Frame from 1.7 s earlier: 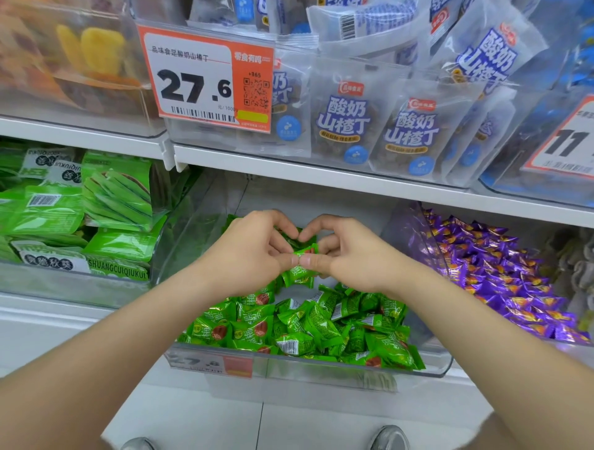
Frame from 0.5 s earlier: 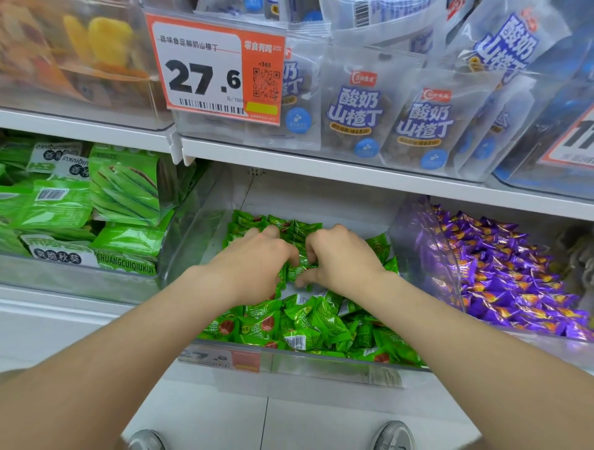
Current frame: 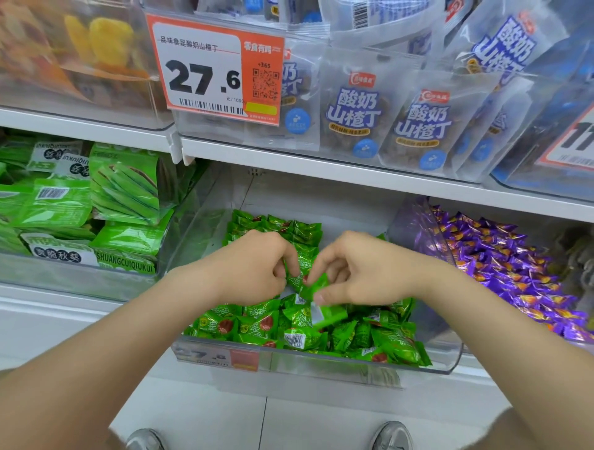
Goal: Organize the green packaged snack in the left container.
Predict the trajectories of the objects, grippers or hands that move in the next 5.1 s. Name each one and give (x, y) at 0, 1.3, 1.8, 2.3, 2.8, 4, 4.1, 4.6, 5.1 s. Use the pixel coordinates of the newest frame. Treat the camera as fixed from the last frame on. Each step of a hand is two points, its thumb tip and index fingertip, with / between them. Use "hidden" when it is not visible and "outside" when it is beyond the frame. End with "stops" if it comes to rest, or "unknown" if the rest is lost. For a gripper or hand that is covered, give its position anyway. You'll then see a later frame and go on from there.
small green snack packet: (323, 303) (295, 283) (295, 285) hidden hidden hidden hidden hidden hidden
small green snack packet: hidden (303, 314) (303, 314) (308, 308) (301, 296) (297, 297) (297, 297) hidden hidden
small green snack packet: hidden hidden hidden hidden (343, 240) (312, 267) (308, 266) (297, 298) (295, 294)
left hand: (280, 277)/(298, 272) (272, 272)/(282, 255) (274, 278)/(282, 267) (287, 297)/(295, 282) (286, 291)/(280, 296) (312, 278)/(311, 253) (310, 279)/(303, 257) (283, 291)/(284, 277) (299, 301)/(294, 284)
right hand: (313, 300)/(308, 284) (302, 284)/(304, 277) (302, 268)/(309, 265) (310, 310)/(306, 295) (347, 242)/(335, 240) (313, 286)/(313, 237) (307, 288)/(311, 250) (303, 302)/(300, 287) (308, 332)/(289, 307)

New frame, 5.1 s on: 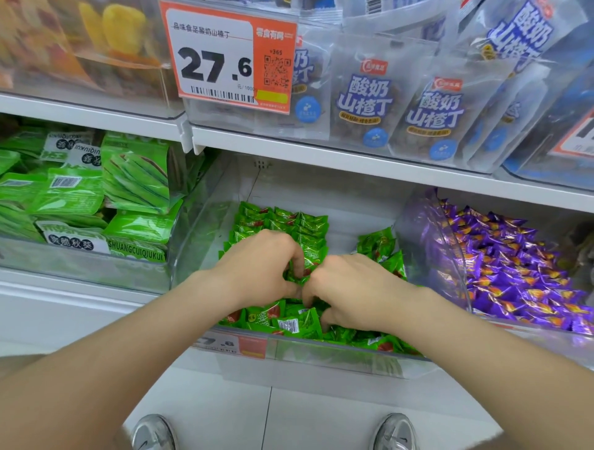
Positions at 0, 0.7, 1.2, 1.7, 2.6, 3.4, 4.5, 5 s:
green snack packet with barcode: (296, 323) (296, 323) (296, 323) (296, 323) (287, 267) (287, 277) (320, 254) (283, 260)
left hand: (305, 291)/(301, 275) (296, 284)/(297, 281) (300, 300)/(289, 285) (284, 294)/(294, 287) (294, 259)/(279, 260) (293, 268)/(288, 256) (315, 252)/(316, 239) (280, 255)/(307, 241)
right hand: (314, 322)/(296, 298) (312, 293)/(321, 290) (308, 298)/(325, 298) (302, 322)/(305, 310) (322, 312)/(325, 311) (310, 317)/(320, 305) (328, 237)/(330, 252) (309, 335)/(312, 311)

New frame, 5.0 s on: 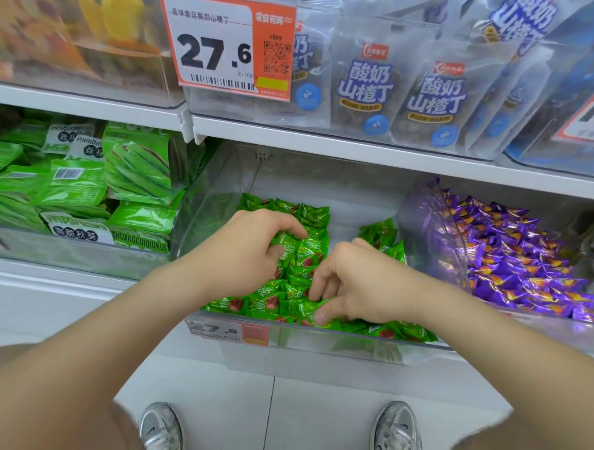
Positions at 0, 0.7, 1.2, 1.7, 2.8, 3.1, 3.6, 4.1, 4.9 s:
green snack packet with barcode: (284, 247) (298, 263) (305, 317) (289, 312) (301, 315) (299, 314) (302, 310) (303, 310) (305, 316)
left hand: (281, 244)/(308, 230) (296, 270)/(302, 245) (283, 320)/(283, 295) (259, 308)/(269, 301) (284, 305)/(284, 303) (282, 305)/(278, 305) (305, 307)/(297, 289) (300, 324)/(300, 297) (295, 319)/(297, 311)
right hand: (311, 323)/(314, 300) (304, 256)/(317, 249) (319, 321)/(305, 309) (314, 324)/(300, 319) (315, 314)/(311, 302) (314, 310)/(305, 301) (318, 313)/(317, 310) (325, 315)/(323, 313) (328, 325)/(313, 315)

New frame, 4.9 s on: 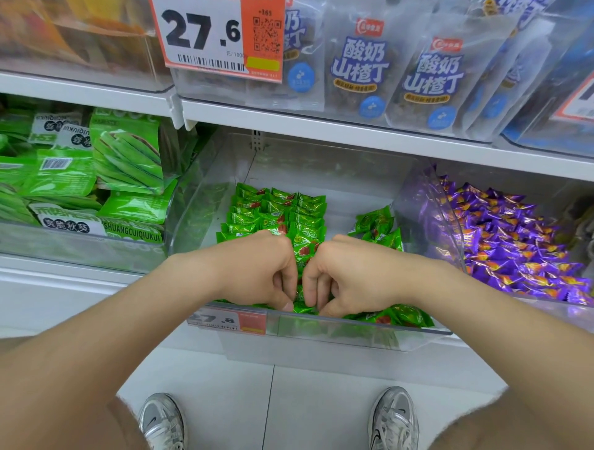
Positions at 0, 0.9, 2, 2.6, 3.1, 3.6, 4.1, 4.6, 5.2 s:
small green snack packet: hidden hidden (336, 221) (340, 214) (335, 205) stops
left hand: (292, 308)/(294, 299) (285, 259)/(301, 248) (338, 227)/(331, 203) (319, 221)/(309, 187) (313, 236)/(303, 211) (313, 237)/(307, 216) (311, 223)/(316, 220) (324, 228)/(320, 212) (309, 237)/(307, 223)
right hand: (325, 313)/(311, 303) (313, 308)/(323, 282) (342, 215)/(334, 198) (336, 219)/(341, 208) (363, 204)/(355, 190) (368, 199)/(362, 184) (365, 211)/(362, 194) (324, 223)/(330, 210) (358, 212)/(347, 197)

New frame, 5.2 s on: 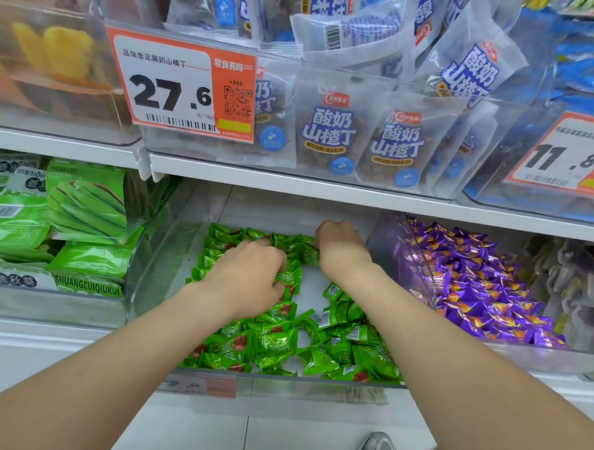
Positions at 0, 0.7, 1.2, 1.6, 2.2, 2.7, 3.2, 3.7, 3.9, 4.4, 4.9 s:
small green snack packet: hidden (341, 288) (347, 287) (343, 267) (335, 253) (312, 263) (310, 264) (309, 257) (311, 261) (313, 261) hidden
small green snack packet: hidden hidden hidden hidden hidden (329, 316) (329, 316) (329, 316) (329, 316) (325, 318) (330, 264)
left hand: (284, 281)/(282, 266) (317, 296)/(315, 286) (343, 295)/(342, 280) (324, 259)/(333, 253) (278, 269)/(284, 253) (285, 284)/(288, 267) (283, 283)/(284, 268) (288, 291)/(289, 272) (289, 289)/(292, 273) (305, 300)/(305, 296) (320, 273)/(313, 260)
right hand: (334, 253)/(323, 236) (358, 267)/(332, 262) (361, 269)/(348, 268) (353, 244)/(352, 222) (338, 261)/(342, 238) (325, 265)/(324, 246) (313, 273)/(326, 258) (319, 261)/(324, 241) (330, 262)/(324, 245) (320, 338)/(315, 304) (329, 262)/(330, 251)

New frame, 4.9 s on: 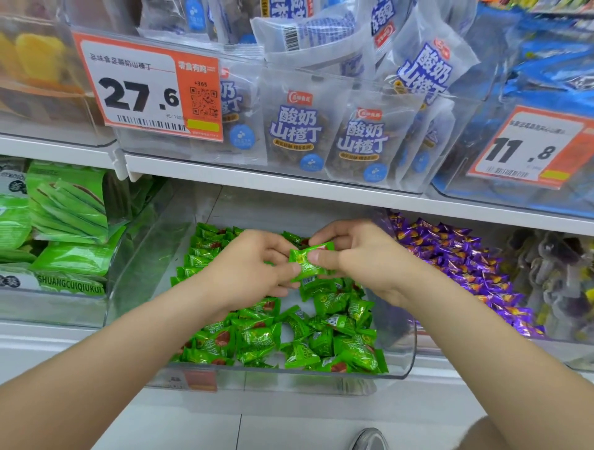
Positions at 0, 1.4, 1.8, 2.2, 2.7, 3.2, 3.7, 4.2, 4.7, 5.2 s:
small green snack packet: (311, 260) (296, 267) hidden hidden hidden hidden hidden hidden hidden hidden
small green snack packet: hidden (308, 283) (292, 272) (305, 268) (297, 276) (293, 288) (295, 275) stops
small green snack packet: hidden (295, 323) (295, 323) (295, 323) (295, 323) (295, 323) (295, 323) (295, 323) (302, 312) (301, 316)
left hand: (300, 269)/(294, 256) (267, 278)/(275, 270) (291, 265)/(284, 257) (262, 278)/(267, 260) (254, 280)/(270, 266) (259, 283)/(267, 269) (245, 288)/(267, 267) (263, 282)/(268, 265) (263, 286)/(272, 287) (289, 306)/(296, 300)
right hand: (310, 257)/(310, 247) (317, 282)/(314, 264) (292, 270)/(293, 260) (307, 276)/(313, 259) (317, 278)/(303, 268) (300, 294)/(307, 272) (316, 273)/(305, 261) (317, 270)/(312, 257) (301, 301)/(306, 294) (315, 321)/(308, 299)

